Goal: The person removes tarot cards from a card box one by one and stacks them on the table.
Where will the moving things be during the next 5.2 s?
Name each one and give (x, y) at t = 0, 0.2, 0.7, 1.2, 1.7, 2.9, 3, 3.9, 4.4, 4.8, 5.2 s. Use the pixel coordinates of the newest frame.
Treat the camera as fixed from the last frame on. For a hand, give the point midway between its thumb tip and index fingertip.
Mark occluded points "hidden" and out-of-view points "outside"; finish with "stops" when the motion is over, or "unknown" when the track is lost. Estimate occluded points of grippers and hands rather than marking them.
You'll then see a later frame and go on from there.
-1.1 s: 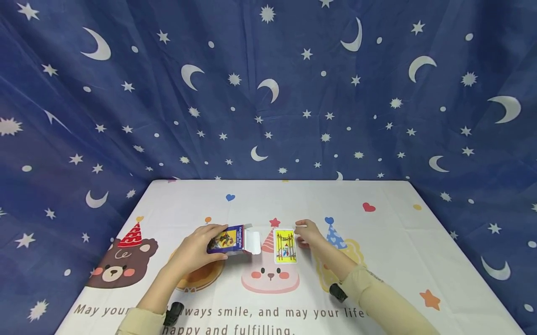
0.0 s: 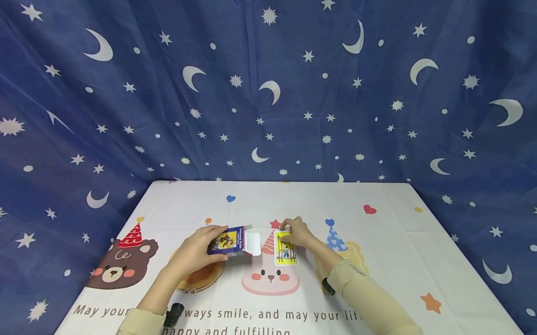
purple tarot card box: (228, 241) (228, 241) (228, 240) (228, 241) (229, 238) (239, 238) (239, 238) (243, 238) stops
yellow tarot card with swords: (286, 248) (286, 247) (286, 247) (287, 248) (288, 261) stops
left hand: (227, 242) (227, 242) (227, 242) (228, 242) (228, 239) (237, 239) (238, 239) (240, 238) (244, 237) stops
right hand: (280, 234) (278, 234) (278, 235) (279, 234) (284, 225) (275, 233) (272, 234) (266, 236) (262, 237) stops

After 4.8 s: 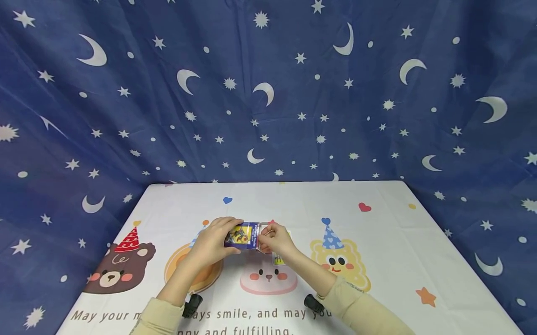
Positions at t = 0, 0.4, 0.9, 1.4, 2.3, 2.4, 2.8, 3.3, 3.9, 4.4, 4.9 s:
purple tarot card box: (243, 235) (243, 236) hidden hidden (235, 236) (233, 236) (227, 236) stops
tarot card with blue-robed crowned figure: hidden hidden (264, 235) (264, 236) (266, 236) (268, 235) (273, 239) (280, 238) (285, 236) stops
right hand: (259, 237) (259, 239) (262, 240) (264, 240) (274, 237) (277, 235) (283, 232) (290, 230) (291, 229) stops

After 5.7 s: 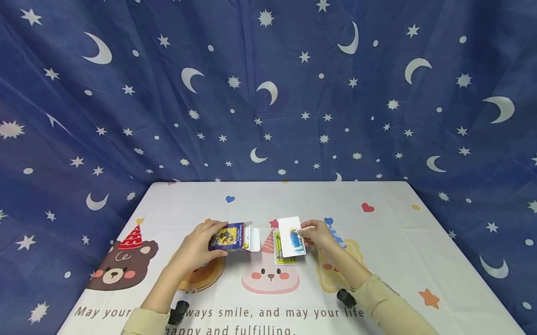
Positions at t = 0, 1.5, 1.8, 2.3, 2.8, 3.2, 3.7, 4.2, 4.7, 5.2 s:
tarot card with blue-robed crowned figure: (291, 236) (288, 245) stops

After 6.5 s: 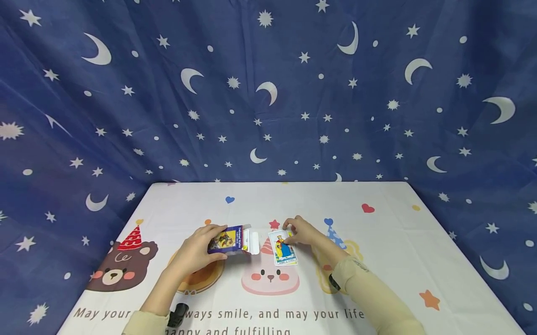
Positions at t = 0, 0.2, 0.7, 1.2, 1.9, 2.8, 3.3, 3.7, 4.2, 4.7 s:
right hand: (282, 235) (282, 236) (286, 237) (287, 237) (293, 232) (289, 228) (275, 230) (276, 230) (275, 232) (278, 243)

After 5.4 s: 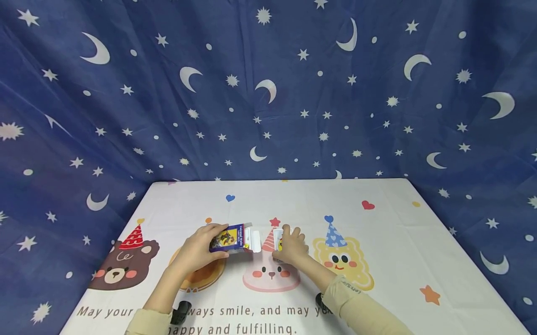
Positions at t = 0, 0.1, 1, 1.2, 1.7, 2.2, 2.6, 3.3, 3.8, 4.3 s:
purple tarot card box: (228, 238) (228, 238) (237, 235) (238, 236) (241, 237) (244, 235) (246, 234) stops
white tarot card with figure and yellow coins: (248, 239) (247, 239) (256, 237) (257, 239) (260, 239) (263, 237) (265, 236) stops
left hand: (227, 239) (227, 238) (237, 236) (237, 237) (242, 237) (244, 235) (245, 234) stops
right hand: (278, 242) (278, 241) (285, 232) (285, 231) (287, 225) (283, 224) (278, 228) (273, 228) (270, 230) (266, 232)

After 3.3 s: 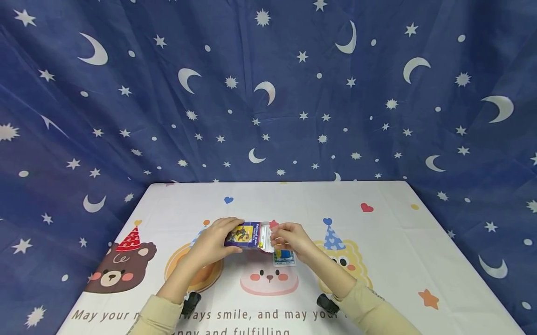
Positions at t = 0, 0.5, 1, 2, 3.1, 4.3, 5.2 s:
purple tarot card box: (243, 234) (245, 235) (246, 234) (244, 235) (240, 236) (231, 236) (226, 240)
white tarot card with figure and yellow coins: (263, 236) (264, 237) (265, 236) (265, 237) (272, 239) (288, 254) (292, 247)
left hand: (243, 235) (244, 235) (244, 235) (244, 236) (239, 237) (232, 237) (226, 241)
right hand: (271, 231) (268, 232) (265, 235) (266, 238) (282, 240) (297, 243) (298, 240)

